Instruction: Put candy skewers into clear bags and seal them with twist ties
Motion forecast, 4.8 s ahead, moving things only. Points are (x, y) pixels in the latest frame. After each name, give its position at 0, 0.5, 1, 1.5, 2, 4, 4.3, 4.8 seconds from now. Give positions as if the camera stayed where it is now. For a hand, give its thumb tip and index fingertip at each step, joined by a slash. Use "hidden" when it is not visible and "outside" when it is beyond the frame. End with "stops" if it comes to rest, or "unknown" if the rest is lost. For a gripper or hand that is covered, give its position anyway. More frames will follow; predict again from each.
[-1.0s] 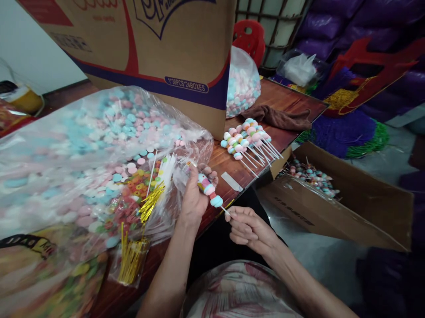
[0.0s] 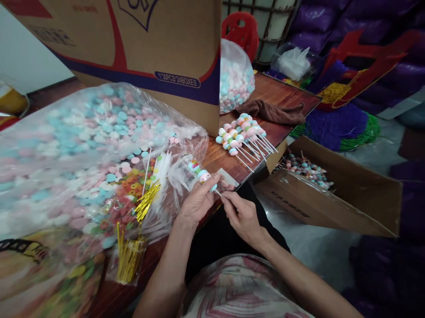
candy skewer with blue marshmallow ends: (204, 178) (202, 177) (198, 170) (198, 167) (195, 171) (178, 172) (186, 172) (196, 172)
clear printed candy bag: (197, 170) (198, 173) (197, 169) (195, 164) (193, 168) (179, 168) (187, 166) (197, 167)
gold twist tie: hidden hidden hidden hidden hidden (165, 190) (176, 187) (190, 187)
left hand: (219, 174)/(221, 175) (206, 165)/(208, 170) (208, 170)/(211, 175) (213, 176)/(220, 178) (206, 186)/(214, 182) (178, 188)/(175, 189) (184, 186)/(181, 194) (193, 188)/(195, 186)
right hand: (224, 199)/(218, 201) (220, 198)/(214, 201) (215, 200)/(218, 212) (212, 196)/(216, 207) (206, 190)/(214, 203) (181, 186)/(182, 193) (185, 188)/(194, 190) (197, 186)/(193, 187)

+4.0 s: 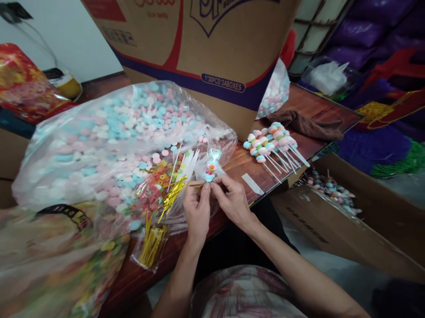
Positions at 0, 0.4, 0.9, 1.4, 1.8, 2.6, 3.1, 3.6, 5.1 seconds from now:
candy skewer with blue marshmallow ends: (211, 169) (222, 169) (228, 171) (225, 166) (231, 167) (269, 173) hidden hidden hidden
clear printed candy bag: (212, 164) (223, 164) (230, 167) (225, 163) (231, 162) (269, 168) hidden hidden hidden
gold twist tie: (197, 184) (210, 183) (220, 185) (225, 183) hidden hidden hidden hidden hidden
clear printed candy bag: hidden hidden hidden hidden hidden (234, 173) (221, 177) (229, 178) (251, 177)
left hand: (209, 184)/(206, 185) (219, 183)/(212, 190) (223, 187)/(225, 185) (225, 183)/(220, 185) (229, 181)/(227, 180) (274, 195)/(269, 193) (218, 179)/(215, 173) (224, 172)/(222, 175) (247, 176)/(243, 173)
right hand: (213, 183)/(212, 190) (220, 185)/(225, 189) (228, 185)/(224, 185) (234, 187)/(222, 187) (236, 184)/(230, 190) (272, 201)/(268, 211) (308, 179)/(303, 177) (232, 187)/(232, 187) (256, 178)/(258, 190)

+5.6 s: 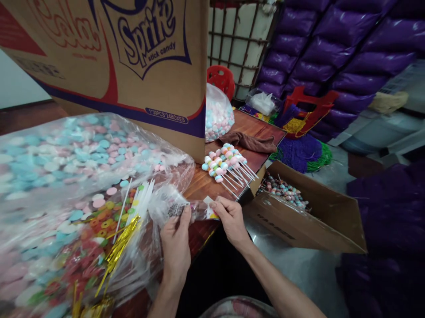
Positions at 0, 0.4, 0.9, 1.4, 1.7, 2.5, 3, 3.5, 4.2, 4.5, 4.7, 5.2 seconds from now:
left hand: (191, 206)/(191, 209) (190, 202)/(184, 200) (192, 202)/(189, 210) (195, 203)/(192, 206) (199, 205)/(198, 206) (194, 205)/(188, 205) (183, 206)/(184, 209) (168, 207)/(184, 200) (186, 204)/(184, 206) (185, 204)/(186, 206) (192, 206)/(193, 208) (195, 206)/(196, 208)
right hand: (211, 202)/(222, 216) (212, 196)/(221, 213) (215, 196)/(216, 215) (207, 198)/(217, 215) (213, 195)/(221, 213) (208, 201)/(212, 210) (207, 204)/(223, 220) (210, 202)/(223, 218) (217, 200)/(219, 211) (211, 206)/(212, 211) (204, 218)/(206, 211) (206, 216)/(210, 213)

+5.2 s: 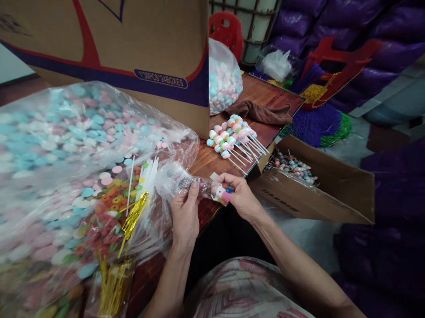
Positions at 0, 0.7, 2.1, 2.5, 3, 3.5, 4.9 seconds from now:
left hand: (199, 182)/(200, 184) (197, 182)/(199, 188) (193, 183)/(196, 186) (195, 190)/(192, 196) (207, 193)/(209, 197) (205, 198)/(209, 201) (196, 186)/(202, 195)
right hand: (212, 191)/(215, 189) (207, 197)/(213, 193) (214, 204)/(211, 195) (211, 192)/(213, 191) stops

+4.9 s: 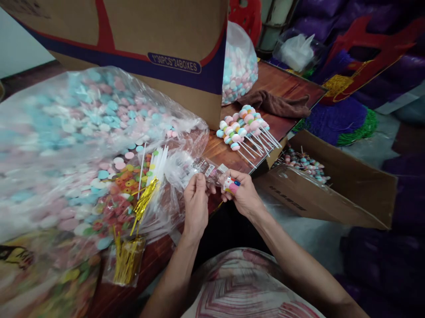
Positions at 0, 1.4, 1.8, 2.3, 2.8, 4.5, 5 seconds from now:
clear printed candy bag: (214, 174) (208, 182) (204, 177) (208, 179) (206, 180) (202, 176) (203, 176)
left hand: (204, 174)/(210, 184) (203, 175)/(202, 185) (198, 175)/(201, 183) (204, 177)/(206, 186) (198, 176)/(202, 188) unknown
right hand: (218, 183)/(221, 184) (217, 199)/(219, 192) (215, 180)/(218, 178) (211, 179)/(213, 171) (215, 179)/(212, 171) (207, 178)/(211, 193) (213, 175)/(208, 179)

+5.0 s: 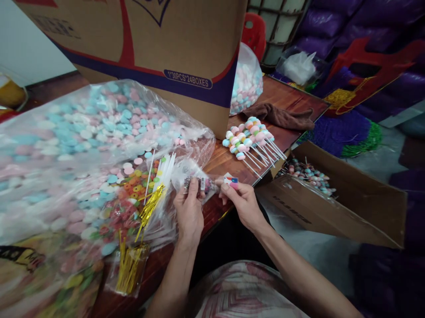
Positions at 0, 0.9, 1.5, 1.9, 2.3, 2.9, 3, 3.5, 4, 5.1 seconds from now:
clear printed candy bag: (211, 185) (215, 175) (214, 174) (202, 175) (197, 175) (206, 179) (206, 178) (195, 174) (190, 173) (193, 180)
candy skewer with pink marshmallows: hidden hidden hidden hidden hidden hidden hidden (258, 134) (259, 135) (229, 187)
left hand: (200, 177)/(198, 181) (207, 177)/(204, 180) (206, 172)/(202, 177) (189, 171)/(187, 177) (184, 171)/(186, 176) (196, 176)/(194, 175) (195, 176)/(192, 175) (182, 173)/(186, 177) (176, 173)/(182, 176) (179, 174)/(181, 180)
right hand: (222, 184)/(216, 188) (226, 173)/(212, 184) (230, 167)/(220, 183) (258, 141)/(254, 141) (231, 165)/(225, 170) (223, 170)/(211, 176) (222, 170)/(213, 175) (264, 138)/(261, 134) (265, 140)/(265, 142) (254, 192)/(249, 197)

